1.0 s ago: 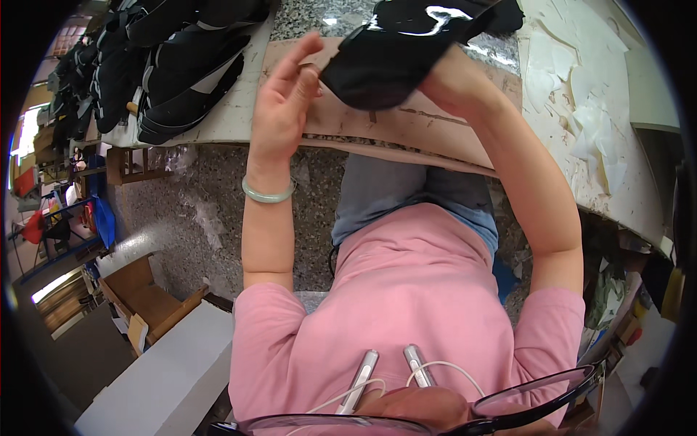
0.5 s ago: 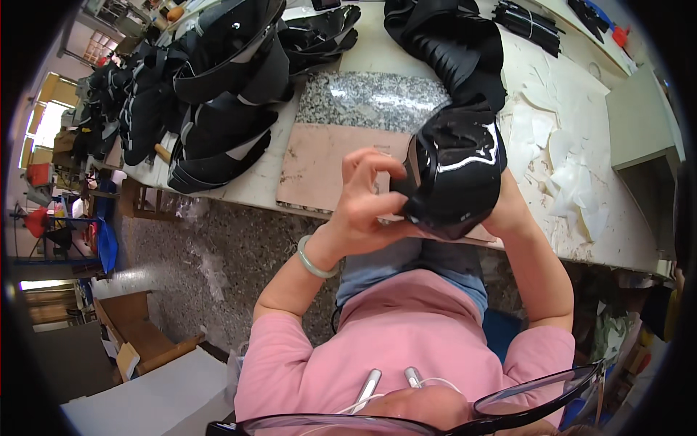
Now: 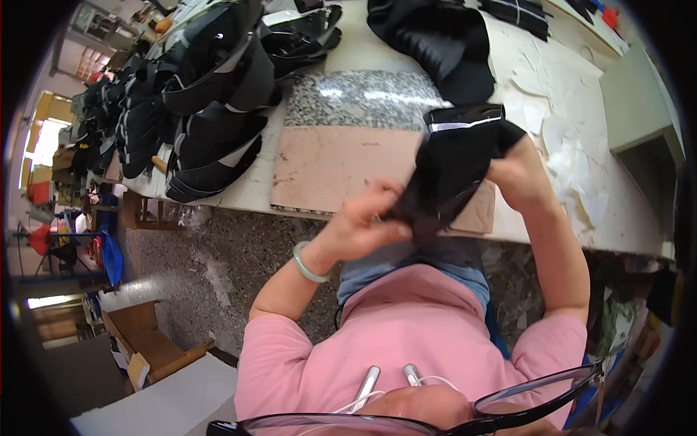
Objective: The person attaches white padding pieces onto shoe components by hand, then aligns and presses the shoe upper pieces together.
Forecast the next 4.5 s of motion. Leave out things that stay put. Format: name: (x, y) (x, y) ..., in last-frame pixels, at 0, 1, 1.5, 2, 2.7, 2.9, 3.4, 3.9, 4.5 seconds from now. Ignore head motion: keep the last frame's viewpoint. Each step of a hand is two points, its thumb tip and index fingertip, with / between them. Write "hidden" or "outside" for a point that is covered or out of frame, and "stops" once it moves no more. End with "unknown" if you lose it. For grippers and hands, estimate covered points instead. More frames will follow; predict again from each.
glossy black shoe upper: (452, 169) (393, 197) (396, 176) (394, 185) (426, 171) (404, 167) (393, 168) (388, 150) (407, 122)
left hand: (403, 234)/(401, 216) (313, 197)/(297, 166) (332, 190)/(317, 160) (328, 195)/(319, 157) (343, 200)/(341, 188) (363, 212)/(362, 201) (374, 219)/(358, 190) (413, 220)/(397, 180) (430, 205)/(418, 161)
right hand: (462, 156)/(454, 123) (356, 194)/(350, 175) (379, 178)/(376, 160) (354, 196)/(352, 181) (354, 180)/(359, 173) (361, 176)/(367, 172) (403, 161)/(408, 140) (414, 148)/(414, 132) (432, 141)/(452, 139)

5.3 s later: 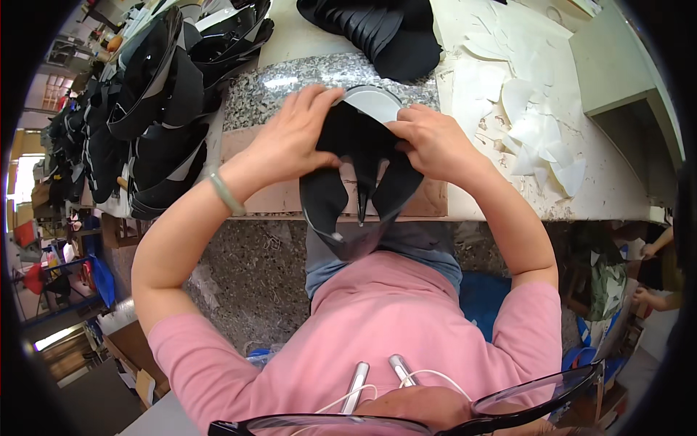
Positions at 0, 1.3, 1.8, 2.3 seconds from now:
left hand: (327, 147)/(346, 92) (349, 134)/(346, 109) (338, 140)/(348, 126) (351, 144)/(362, 123)
right hand: (405, 148)/(396, 139) (389, 131)/(400, 109) (381, 148)/(384, 126) (389, 102)/(397, 96)

